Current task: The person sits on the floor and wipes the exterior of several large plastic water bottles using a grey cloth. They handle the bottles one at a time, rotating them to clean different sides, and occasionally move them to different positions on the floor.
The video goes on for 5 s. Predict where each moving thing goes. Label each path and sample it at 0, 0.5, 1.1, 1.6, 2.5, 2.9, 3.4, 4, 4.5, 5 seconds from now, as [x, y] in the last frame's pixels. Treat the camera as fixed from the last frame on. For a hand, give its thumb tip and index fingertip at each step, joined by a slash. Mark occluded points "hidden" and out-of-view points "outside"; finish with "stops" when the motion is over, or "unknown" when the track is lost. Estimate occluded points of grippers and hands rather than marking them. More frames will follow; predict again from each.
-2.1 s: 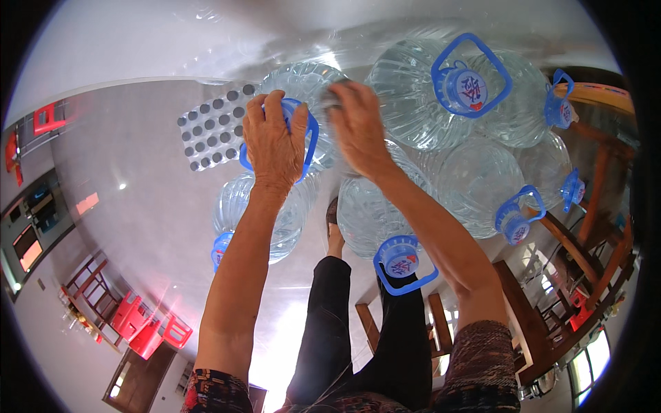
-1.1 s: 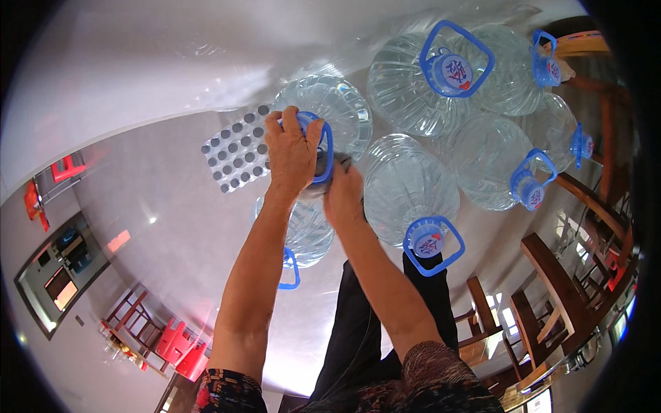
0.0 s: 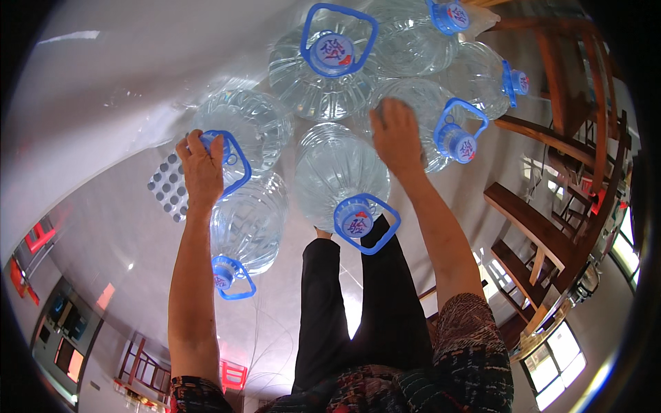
grey cloth: [380, 109] [415, 173] [441, 192] [451, 151] [429, 99] [437, 131] [396, 108] [377, 97] [382, 115] [408, 102]
large clear water bottle with blue cap: [423, 124] [423, 124] [423, 124] [423, 108] [408, 115] [413, 134] [415, 141] [411, 145] [413, 143] [417, 141]
left hand: [219, 138]/[200, 131] [218, 136]/[198, 128] [283, 133]/[253, 103] [463, 124]/[433, 94] [460, 136]/[442, 125] [475, 169]/[453, 163] [480, 184]/[467, 175] [471, 190]/[465, 181] stops
right hand: [382, 127]/[378, 113] [414, 187]/[410, 178] [459, 180]/[468, 158] [454, 138]/[460, 119] [432, 117]/[421, 102] [433, 132]/[420, 123] [385, 100]/[381, 94] [376, 106]/[369, 103] [383, 125]/[374, 126] [400, 102]/[391, 91]

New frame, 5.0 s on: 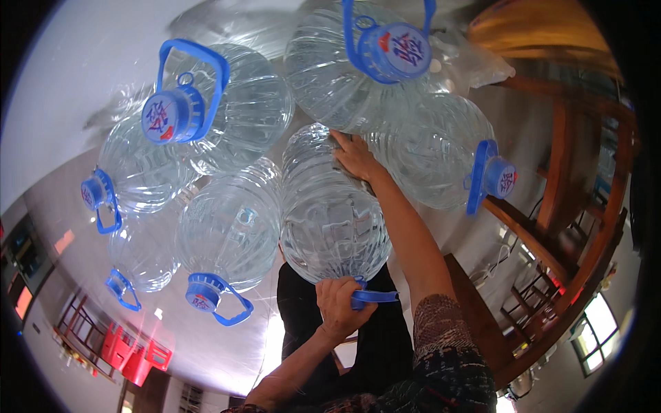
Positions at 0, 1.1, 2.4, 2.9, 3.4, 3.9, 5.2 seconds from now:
grey cloth: [346, 155] [370, 189] [315, 253] [476, 172] [480, 145] [469, 121] [454, 158]
large clear water bottle with blue cap: [333, 210] [359, 212] [343, 195] [343, 201] stops
left hand: [371, 294]/[358, 285] [349, 282]/[339, 265] [337, 217]/[324, 183] [460, 209]/[489, 171] [476, 187]/[492, 141] [465, 198]/[485, 157] [465, 187]/[490, 149]
right hand: [334, 153]/[331, 136] [362, 194]/[358, 186] [340, 241]/[338, 234] [467, 196]/[481, 178] [479, 160]/[485, 142] [476, 142]/[470, 127] [462, 159]/[446, 148]

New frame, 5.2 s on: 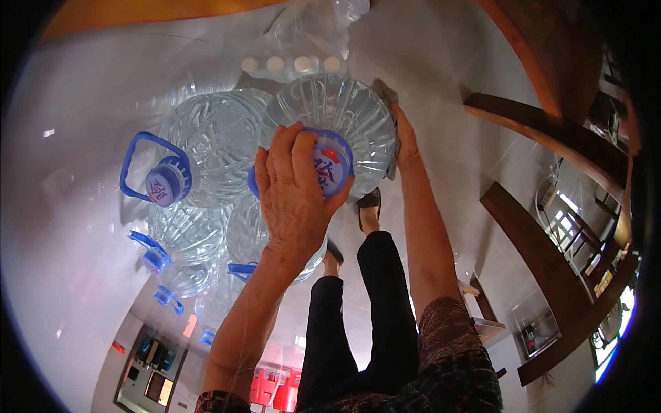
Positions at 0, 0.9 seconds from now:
grey cloth: [387, 108] [341, 71]
left hand: [338, 180]/[309, 134] [334, 168]/[302, 122]
right hand: [392, 104]/[374, 104] [355, 94]/[342, 75]

